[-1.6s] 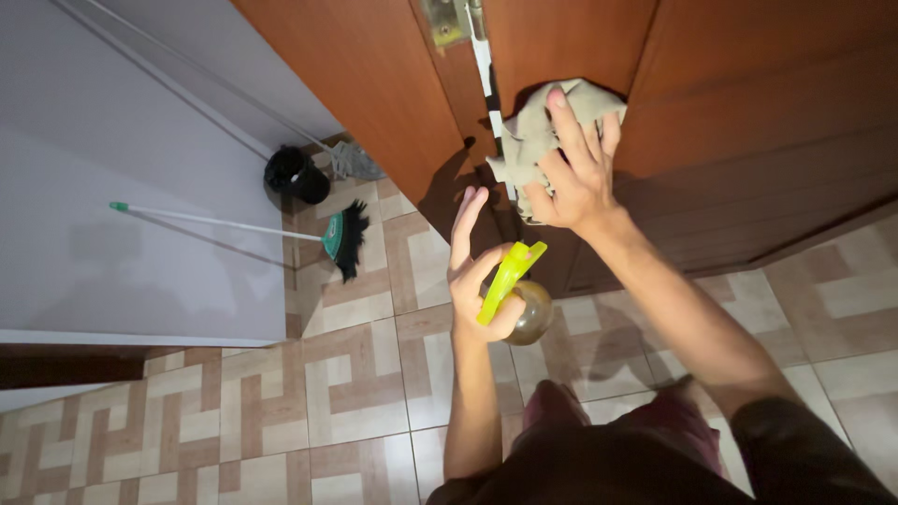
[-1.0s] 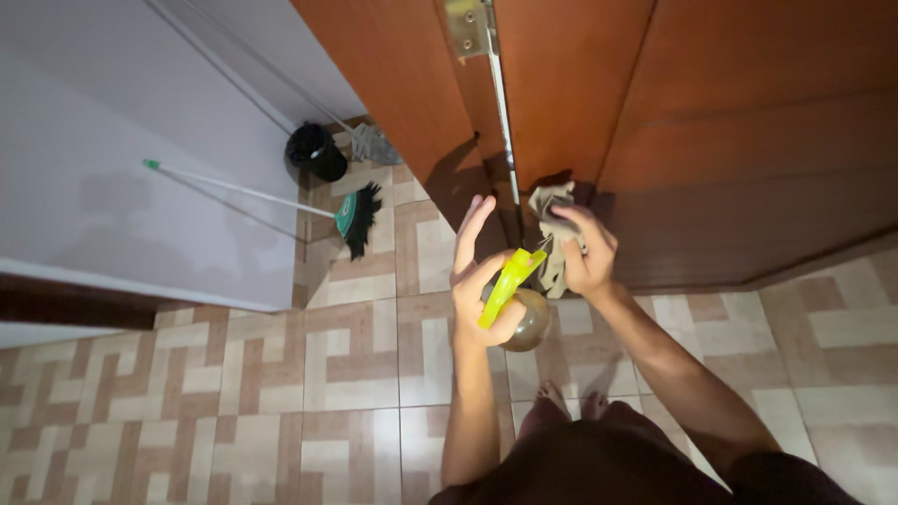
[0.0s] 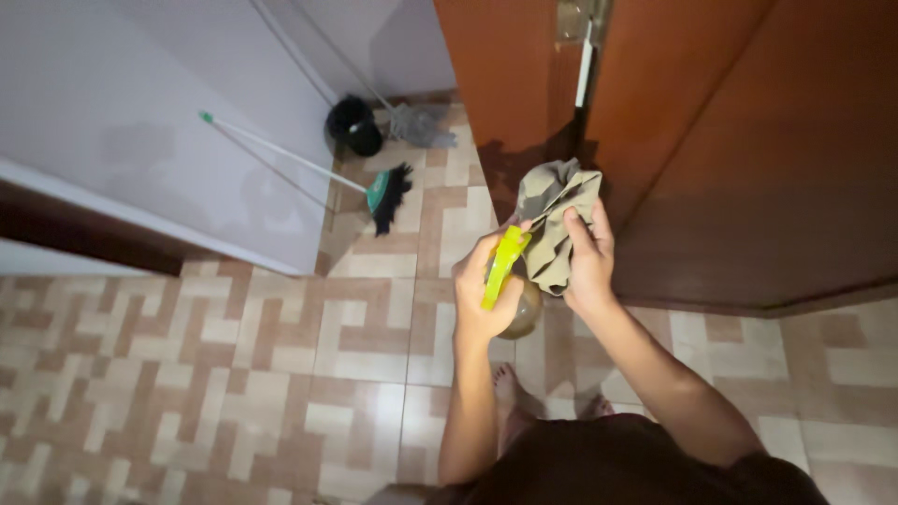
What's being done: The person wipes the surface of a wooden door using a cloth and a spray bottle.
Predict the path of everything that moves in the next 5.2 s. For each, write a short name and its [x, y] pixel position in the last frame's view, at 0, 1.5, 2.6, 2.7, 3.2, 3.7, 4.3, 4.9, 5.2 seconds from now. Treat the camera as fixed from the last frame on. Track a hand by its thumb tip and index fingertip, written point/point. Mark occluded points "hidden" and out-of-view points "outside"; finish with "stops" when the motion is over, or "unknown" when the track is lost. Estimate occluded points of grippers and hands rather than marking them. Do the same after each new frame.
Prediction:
beige cleaning cloth: [557, 217] [512, 60] [555, 155] [554, 156] [522, 58] [517, 156] [493, 76] [502, 87] [513, 84]
spray bottle with yellow-green trigger: [511, 285] [444, 222] [484, 218] [485, 219] [451, 220] [399, 184] [393, 183] [387, 193] [391, 199]
left hand: [507, 272]/[516, 232] [445, 217]/[451, 180] [483, 213]/[491, 173] [483, 215]/[490, 177] [445, 217]/[456, 174] [398, 182]/[412, 142] [394, 178]/[411, 143] [388, 187]/[403, 155] [392, 190]/[408, 158]
right hand: [570, 213]/[576, 185] [480, 113]/[487, 79] [519, 184]/[541, 148] [525, 193]/[542, 157] [483, 96]/[492, 69] [489, 173]/[494, 158] [465, 110]/[475, 88] [485, 109]/[487, 87] [479, 114]/[486, 77]

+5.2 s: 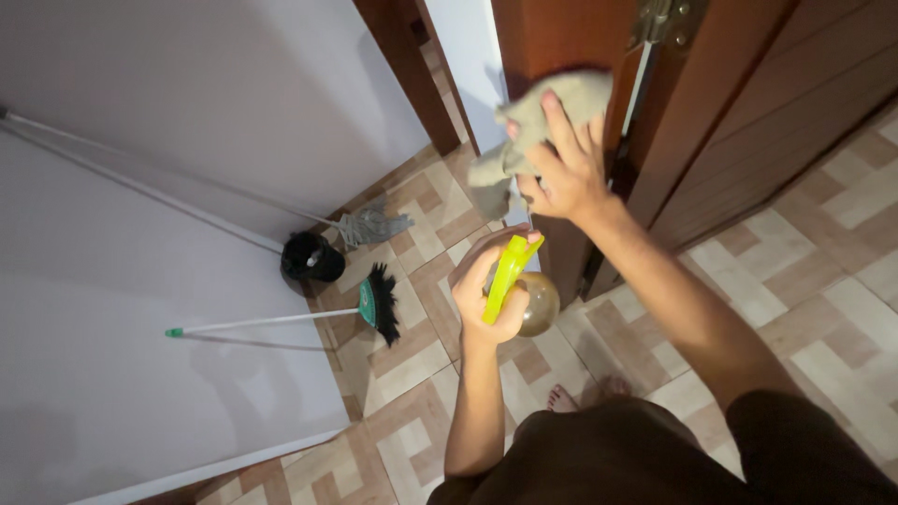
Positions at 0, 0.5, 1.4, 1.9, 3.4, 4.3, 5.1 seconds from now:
beige cleaning cloth: [547, 123] [536, 101] [566, 191] [568, 141] [632, 182] [652, 123] [649, 136]
spray bottle with yellow-green trigger: [521, 290] [549, 262] [586, 261] [592, 254] [585, 245] [565, 247] [583, 263]
left hand: [510, 281]/[520, 239] [537, 260]/[535, 217] [575, 261]/[565, 218] [580, 254]/[573, 209] [577, 239]/[590, 197] [561, 239]/[575, 204] [577, 258]/[581, 228]
right hand: [523, 168]/[518, 131] [523, 152]/[531, 121] [564, 224]/[564, 199] [554, 177]/[574, 116] [615, 217]/[615, 182] [625, 155]/[630, 128] [621, 173]/[631, 150]

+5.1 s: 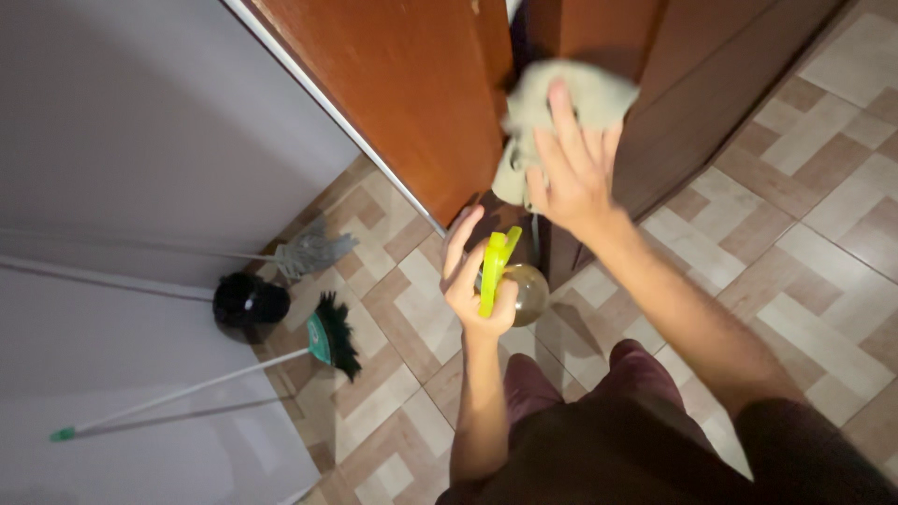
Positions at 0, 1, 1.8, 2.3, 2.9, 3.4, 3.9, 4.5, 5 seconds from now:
beige cleaning cloth: [561, 112] [496, 193] [486, 226] [497, 164] [557, 162] [564, 183] [580, 122] [642, 161] [726, 118]
spray bottle with yellow-green trigger: [509, 283] [494, 327] [471, 343] [494, 314] [537, 305] [603, 279] [634, 247] [638, 227] [700, 225]
left hand: [502, 278]/[498, 240] [490, 327]/[470, 291] [469, 340]/[449, 304] [489, 315]/[473, 270] [528, 306]/[515, 266] [592, 279]/[580, 237] [625, 246]/[615, 203] [626, 226]/[630, 174] [697, 220]/[732, 165]
right hand: [539, 162]/[544, 133] [496, 236]/[484, 198] [483, 249]/[478, 238] [462, 216]/[472, 167] [524, 191]/[570, 139] [559, 214]/[561, 176] [562, 163]/[566, 112] [641, 164]/[649, 137] [737, 120]/[761, 91]

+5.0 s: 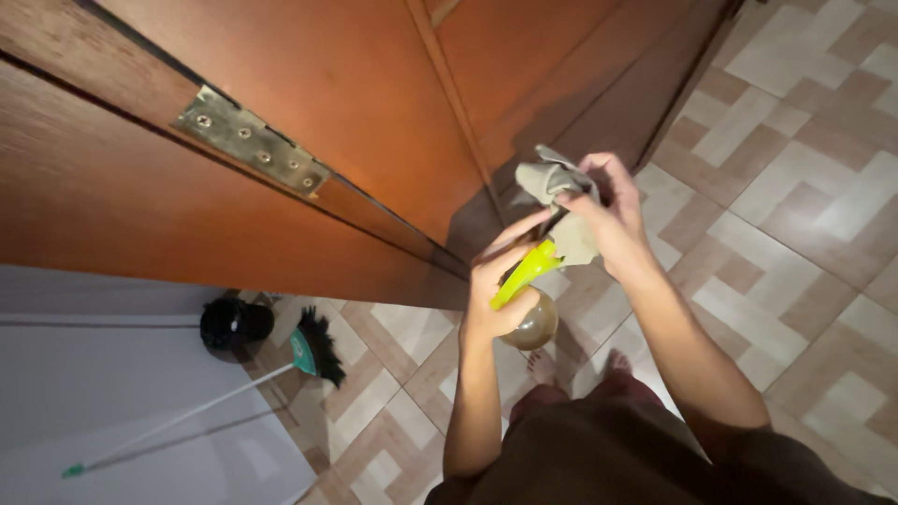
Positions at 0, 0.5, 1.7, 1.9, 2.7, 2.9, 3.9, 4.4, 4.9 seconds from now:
beige cleaning cloth: [561, 196] [601, 173] [601, 169] [594, 168] [572, 151] [572, 150] [591, 101] [598, 117] [596, 99]
spray bottle with yellow-green trigger: [528, 295] [598, 279] [599, 270] [600, 266] [567, 255] [570, 250] [616, 203] [649, 164] [673, 149]
left hand: [528, 289]/[545, 249] [592, 271]/[601, 229] [595, 269]/[596, 224] [595, 265]/[602, 216] [561, 252]/[551, 216] [564, 244]/[546, 205] [607, 210]/[590, 176] [641, 169]/[621, 135] [665, 155]/[649, 120]
right hand: [569, 198]/[583, 175] [625, 215]/[611, 152] [604, 178]/[598, 128] [600, 162]/[606, 136] [576, 171]/[585, 115] [570, 181]/[581, 129] [587, 134]/[594, 113] [607, 138]/[598, 121] [609, 123]/[601, 116]

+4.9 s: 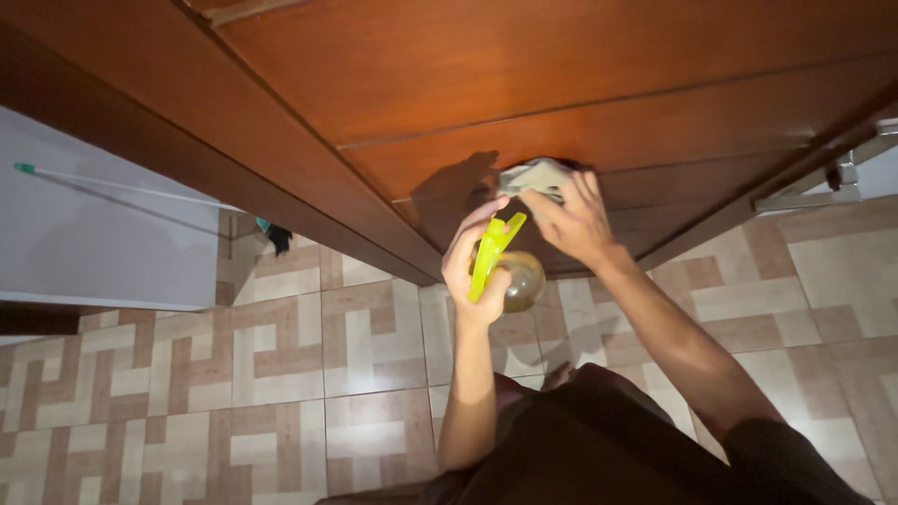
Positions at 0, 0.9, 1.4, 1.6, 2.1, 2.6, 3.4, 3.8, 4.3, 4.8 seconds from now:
beige cleaning cloth: [536, 180] [411, 163] [387, 167] [413, 186] [419, 172] [526, 143] [578, 184] [663, 142] [788, 109] [752, 145]
spray bottle with yellow-green trigger: [505, 268] [388, 280] [354, 262] [355, 264] [387, 264] [437, 266] [538, 249] [597, 244] [675, 236] [718, 225]
left hand: [500, 268]/[502, 229] [383, 281]/[376, 244] [350, 269]/[353, 235] [358, 266]/[363, 231] [389, 268]/[392, 233] [442, 264]/[453, 236] [538, 245]/[553, 211] [597, 239]/[612, 205] [669, 234]/[690, 197] [716, 221]/[737, 184]
right hand: [537, 208]/[525, 196] [406, 183]/[407, 166] [382, 180]/[377, 166] [402, 210]/[401, 197] [413, 189]/[413, 174] [506, 159]/[521, 146] [566, 190]/[578, 179] [656, 159]/[683, 139] [760, 139]/[806, 118] [714, 176]/[753, 154]

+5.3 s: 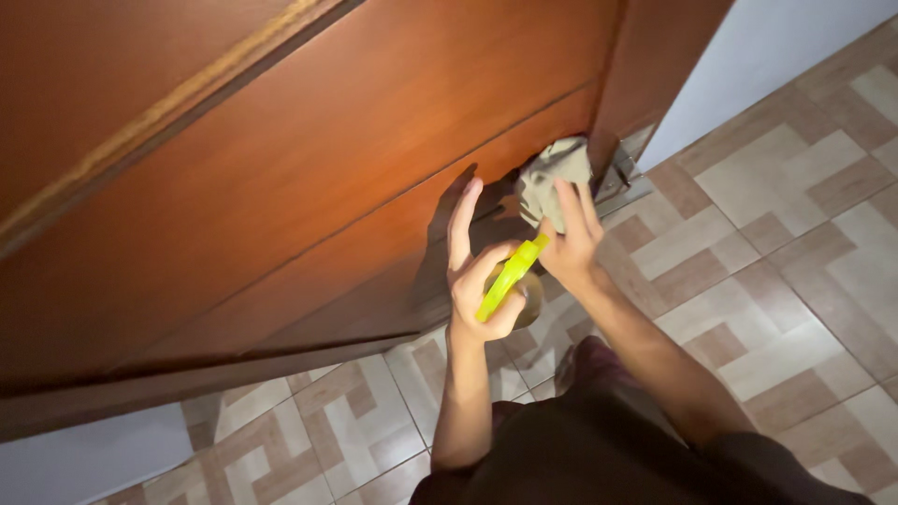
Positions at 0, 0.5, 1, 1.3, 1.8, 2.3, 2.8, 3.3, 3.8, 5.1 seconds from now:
beige cleaning cloth: [556, 180] [597, 155] [591, 189] [597, 186] [553, 184] [549, 205] [524, 206] [509, 205] [448, 254] [337, 316]
spray bottle with yellow-green trigger: [516, 288] [556, 277] [560, 281] [547, 295] [500, 316] [493, 312] [472, 333] [436, 354] [396, 383] [329, 432]
left hand: [513, 285]/[518, 246] [550, 273]/[564, 236] [555, 277]/[569, 241] [543, 293]/[552, 258] [496, 317]/[505, 281] [489, 307]/[497, 279] [470, 330]/[477, 302] [433, 355]/[438, 326] [393, 383]/[394, 356] [331, 433]/[321, 406]
right hand: [551, 215]/[564, 182] [580, 181]/[609, 153] [586, 206]/[603, 172] [590, 208]/[607, 172] [518, 207]/[541, 179] [520, 232]/[540, 207] [498, 232]/[518, 203] [486, 232]/[512, 203] [439, 269]/[445, 256] [332, 341]/[324, 333]

